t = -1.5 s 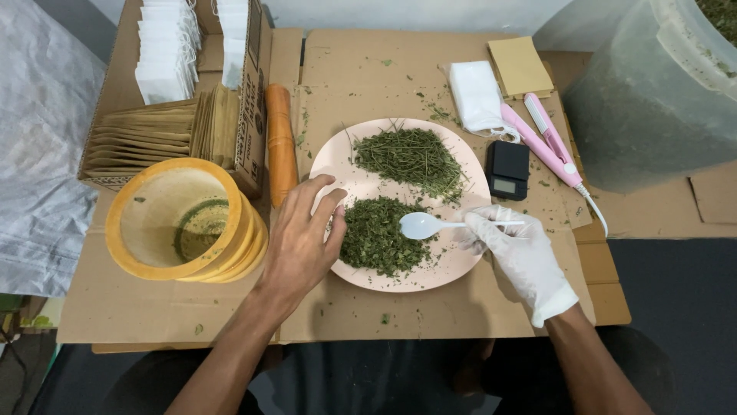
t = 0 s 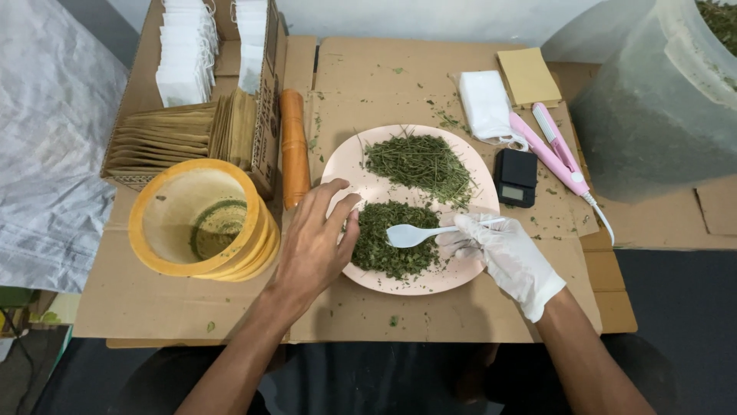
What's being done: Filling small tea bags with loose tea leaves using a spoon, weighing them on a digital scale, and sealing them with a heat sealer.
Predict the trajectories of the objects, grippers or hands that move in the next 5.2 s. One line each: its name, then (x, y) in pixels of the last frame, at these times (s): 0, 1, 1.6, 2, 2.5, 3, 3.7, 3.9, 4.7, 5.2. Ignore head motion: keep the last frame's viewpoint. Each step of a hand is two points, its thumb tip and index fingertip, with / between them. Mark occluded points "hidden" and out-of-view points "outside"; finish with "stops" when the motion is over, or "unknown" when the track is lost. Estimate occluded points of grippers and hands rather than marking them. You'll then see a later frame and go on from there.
white plastic spoon: (426, 233) (428, 226) (426, 230) (424, 231) (436, 224) (451, 223) (442, 235) (435, 236) (427, 238) (469, 193)
left hand: (350, 210)/(357, 199) (370, 235)/(374, 225) (374, 234)/(380, 232) (378, 240)/(382, 245) (396, 179)/(402, 174) (366, 194)/(362, 195) (375, 225)/(373, 223) (375, 224)/(373, 222) (364, 217)/(362, 216) (347, 207)/(353, 191)
right hand: (456, 217)/(446, 221) (460, 216)/(449, 218) (454, 222)/(440, 223) (451, 223)/(439, 226) (459, 217)/(452, 218) (474, 220)/(468, 219) (474, 224)/(466, 227) (467, 223)/(459, 225) (460, 219)/(452, 227) (481, 204)/(484, 195)

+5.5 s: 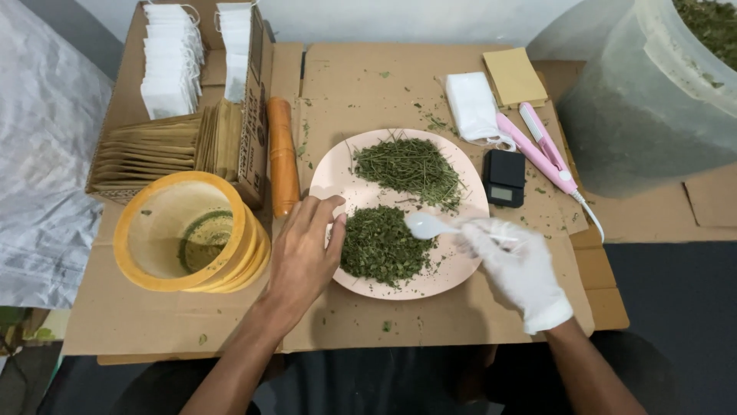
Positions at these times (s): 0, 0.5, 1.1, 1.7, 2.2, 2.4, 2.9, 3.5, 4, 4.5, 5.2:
white plastic spoon: (442, 228) (432, 194) (447, 196) (438, 206) (424, 203) (442, 215) (455, 240) (446, 216) (432, 211) (442, 219) (433, 224)
right hand: (455, 233)/(456, 223) (447, 213)/(444, 199) (459, 208)/(461, 197) (443, 217)/(446, 205) (438, 211)/(434, 201) (456, 214)/(455, 204) (476, 236)/(477, 228) (456, 223)/(455, 212) (447, 225)/(445, 211) (456, 229)/(453, 217) (443, 231)/(447, 220)

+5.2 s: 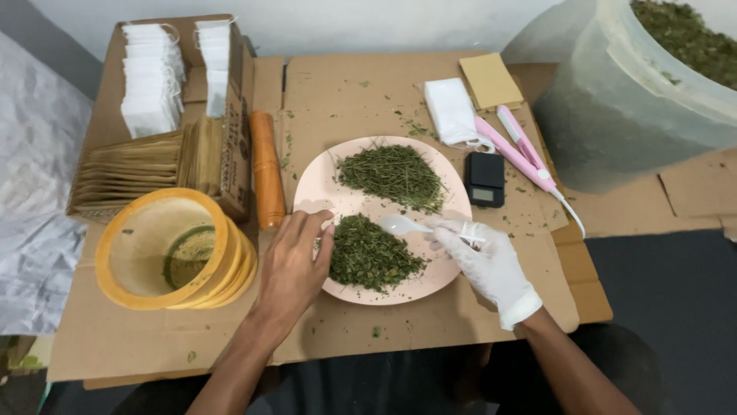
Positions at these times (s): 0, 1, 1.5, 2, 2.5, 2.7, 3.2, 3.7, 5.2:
white drawstring tea bag: (450, 110) (451, 97) (448, 99) (513, 113) (382, 247) (371, 245) (379, 240) (364, 246) (386, 239)
left hand: (325, 230)/(330, 218) (449, 127)/(446, 126) (449, 101)/(446, 110) (459, 102)/(463, 92) (384, 233)/(387, 236) (344, 224)/(351, 217) (388, 251)/(386, 209) (376, 239)/(376, 217) (390, 239)/(397, 225)
right hand: (426, 233)/(429, 222) (464, 143)/(457, 133) (459, 130)/(463, 127) (520, 109)/(517, 110) (403, 244)/(405, 232) (395, 247)/(397, 236) (398, 243)/(396, 238) (397, 251)/(391, 243) (391, 277)/(383, 237)

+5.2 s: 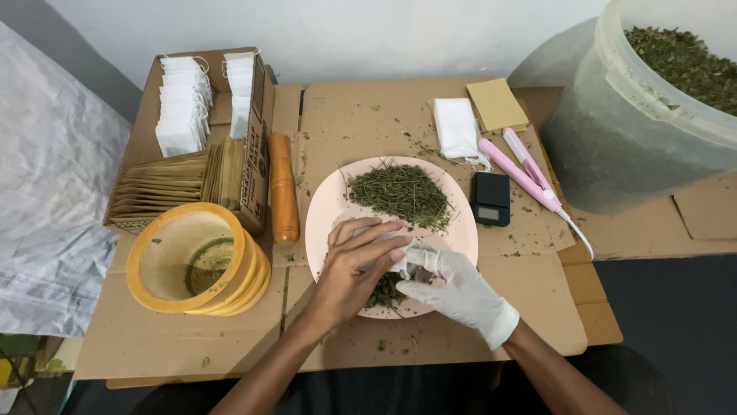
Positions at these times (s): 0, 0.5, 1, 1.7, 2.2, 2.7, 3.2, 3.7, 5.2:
white plastic spoon: hidden hidden hidden hidden hidden (429, 256) (433, 230) (434, 224) (424, 228)
white drawstring tea bag: (397, 254) (396, 254) (399, 254) (404, 275) (400, 261) (339, 224) (340, 233) (336, 230) (357, 238)
left hand: (402, 253)/(409, 240) (406, 254)/(413, 246) (419, 265)/(426, 256) (431, 297)/(430, 248) (412, 276)/(414, 244) (352, 236)/(347, 202) (354, 241)/(347, 208) (352, 238)/(344, 205) (370, 254)/(364, 213)
right hand: (402, 291)/(395, 251) (401, 284)/(395, 249) (407, 281)/(395, 249) (413, 276)/(402, 246) (412, 280)/(401, 249) (434, 264)/(438, 253) (447, 244)/(439, 231) (449, 232)/(440, 222) (449, 211)/(448, 218)

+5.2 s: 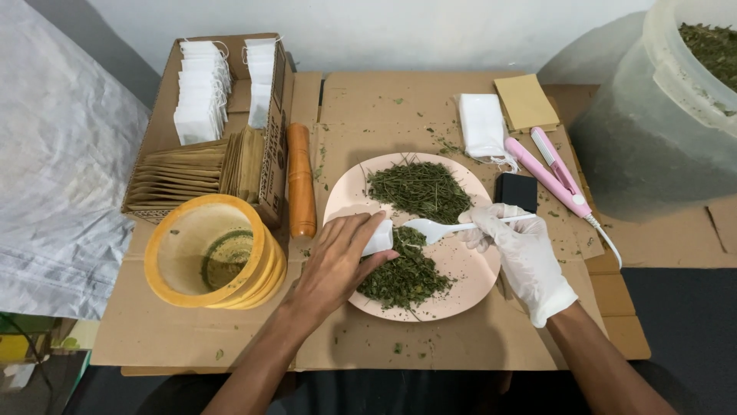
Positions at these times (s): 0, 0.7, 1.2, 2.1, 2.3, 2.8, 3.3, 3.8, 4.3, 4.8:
white plastic spoon: (446, 229) (436, 239) (446, 229) (449, 222) (454, 217) (452, 226) (436, 241) (421, 261) (461, 223) (462, 247)
white drawstring tea bag: (377, 237) (388, 244) (381, 235) (408, 267) (407, 266) (383, 241) (395, 248) (396, 245) (368, 230) (361, 231)
left hand: (389, 254)/(384, 212) (398, 265)/(396, 219) (388, 253)/(386, 209) (420, 285)/(429, 246) (415, 283)/(423, 242) (393, 261)/(385, 212) (402, 271)/(399, 222) (405, 262)/(397, 211) (382, 248)/(368, 197) (377, 252)/(361, 200)
right hand: (473, 213)/(471, 220) (455, 224)/(447, 231) (477, 208)/(467, 222) (471, 208)/(463, 217) (478, 206)/(471, 210) (481, 207)/(473, 216) (459, 225)/(448, 237) (427, 278)/(429, 266) (483, 207)/(477, 214) (478, 232)/(471, 234)

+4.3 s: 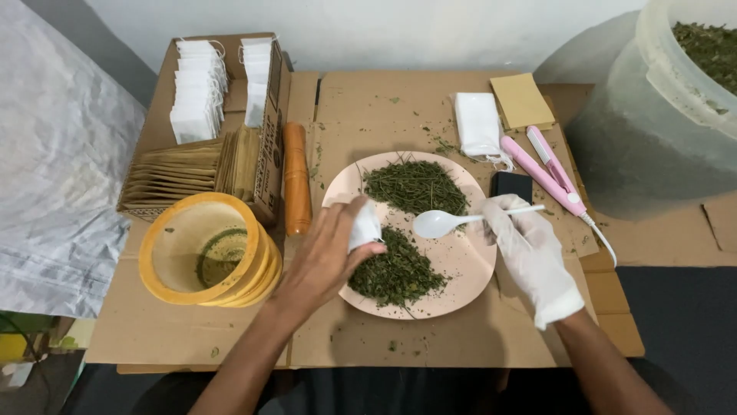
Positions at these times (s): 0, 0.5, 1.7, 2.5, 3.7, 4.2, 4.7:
white plastic spoon: (457, 220) (458, 244) (443, 229) (447, 225) (425, 243) (438, 232) (423, 238)
white drawstring tea bag: (364, 227) (357, 228) (368, 235) (388, 255) (380, 250) (377, 242) (382, 247)
left hand: (379, 245)/(364, 195) (373, 249)/(357, 197) (380, 254)/(368, 205) (400, 275)/(404, 228) (394, 271)/(391, 223) (391, 266)/(382, 210) (397, 269)/(389, 213)
right hand: (479, 204)/(472, 211) (474, 228)/(467, 230) (468, 209)/(459, 217) (481, 205)/(469, 213) (451, 229)/(438, 235) (473, 211)/(459, 223) (454, 232)/(436, 231)

